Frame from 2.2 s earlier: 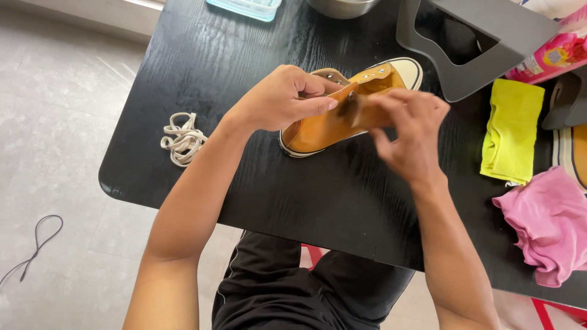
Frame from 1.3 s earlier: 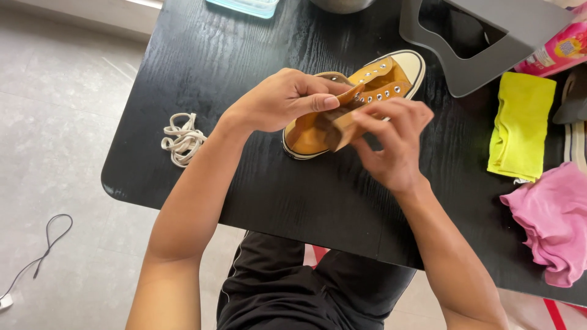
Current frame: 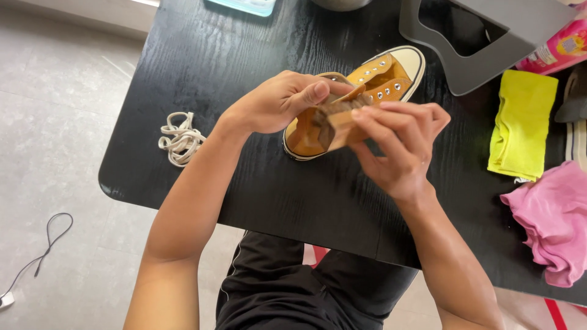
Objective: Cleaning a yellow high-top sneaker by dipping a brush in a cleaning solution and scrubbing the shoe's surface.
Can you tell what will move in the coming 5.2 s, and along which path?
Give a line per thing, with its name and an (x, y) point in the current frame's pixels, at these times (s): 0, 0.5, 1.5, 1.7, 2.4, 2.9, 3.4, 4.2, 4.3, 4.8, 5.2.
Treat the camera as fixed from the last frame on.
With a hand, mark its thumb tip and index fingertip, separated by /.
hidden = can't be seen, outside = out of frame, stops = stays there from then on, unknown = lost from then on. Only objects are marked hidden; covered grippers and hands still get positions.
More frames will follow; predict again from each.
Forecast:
wooden scrubbing brush: (343, 125) (336, 139) (373, 117) (355, 123) (368, 127) (351, 143) (329, 160) (351, 121) (350, 125) (377, 111) (367, 114)
left hand: (328, 84)/(353, 93) (332, 84)/(360, 91) (340, 104)/(307, 121) (340, 106)/(322, 128) (331, 102)/(311, 124) (333, 102)/(312, 124) (332, 99)/(311, 120) (332, 95)/(314, 114) (332, 94)/(313, 113) (333, 98)/(318, 118) (340, 92)/(315, 121)
right hand: (342, 134)/(346, 122) (337, 149)/(336, 133) (377, 126)/(377, 108) (356, 129)/(359, 110) (358, 146)/(365, 113) (354, 157)/(357, 129) (335, 172)/(338, 142) (343, 141)/(354, 109) (340, 146)/(351, 115) (362, 129)/(382, 96) (359, 132)/(368, 102)

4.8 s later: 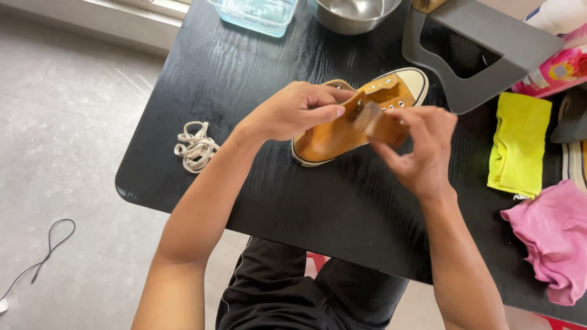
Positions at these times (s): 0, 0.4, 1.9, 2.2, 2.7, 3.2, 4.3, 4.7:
wooden scrubbing brush: (382, 125) (372, 128) (397, 130) (364, 154) (370, 148) (348, 145) (364, 134) (347, 143)
left hand: (341, 111)/(327, 130) (348, 106)/(324, 132) (353, 116)/(313, 128) unknown
right hand: (367, 141)/(386, 111) (364, 144)/(374, 116) (381, 149)/(402, 127) (358, 172)/(371, 143) (360, 163)/(380, 139) (340, 165)/(351, 134) (366, 145)/(360, 122) (353, 150)/(346, 127)

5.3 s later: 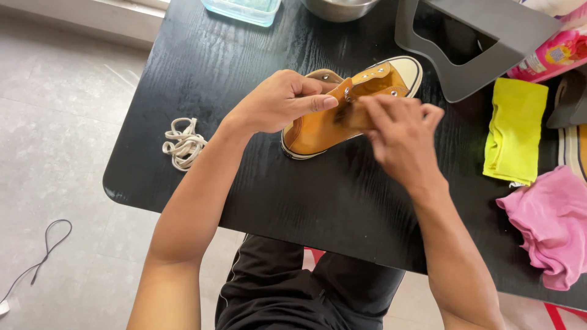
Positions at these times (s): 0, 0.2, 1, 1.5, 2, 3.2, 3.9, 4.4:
wooden scrubbing brush: (360, 115) (355, 122) (369, 110) (382, 103) (378, 116) (361, 128) (373, 121) (376, 117)
left hand: (340, 100)/(300, 119) (341, 100)/(300, 119) (345, 105)/(304, 122) (341, 106)/(302, 121) (343, 106)/(301, 121) (337, 111)/(303, 124) (343, 110)/(315, 118) (332, 100)/(339, 83)
right hand: (364, 132)/(362, 99) (356, 132)/(360, 103) (370, 130)/(373, 97) (380, 126)/(387, 89) (385, 130)/(380, 101) (367, 135)/(362, 114) (382, 131)/(373, 105) (382, 130)/(374, 101)

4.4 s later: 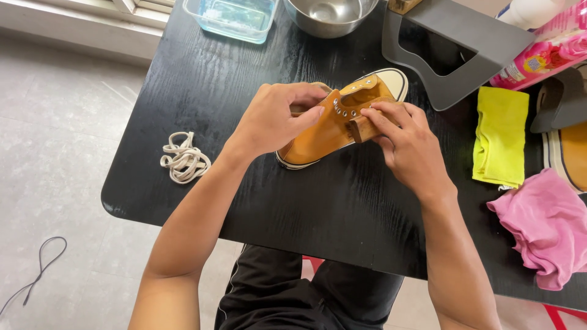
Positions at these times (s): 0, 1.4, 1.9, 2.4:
wooden scrubbing brush: (366, 126) (406, 68) (312, 27) (250, 0)
left hand: (322, 111)/(328, 95) (280, 57)/(308, 68) (295, 60)/(299, 94) (293, 68)/(300, 101)
right hand: (372, 138)/(364, 111) (393, 79)/(417, 43) unknown

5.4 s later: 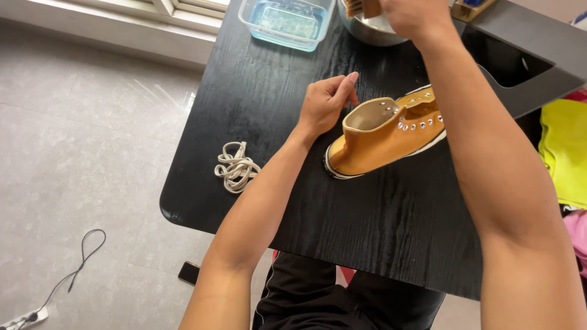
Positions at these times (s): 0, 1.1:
wooden scrubbing brush: (363, 7) (461, 127)
left hand: (355, 76)/(357, 102) (357, 67)/(360, 89)
right hand: outside/(393, 8) (446, 139)/(464, 119)

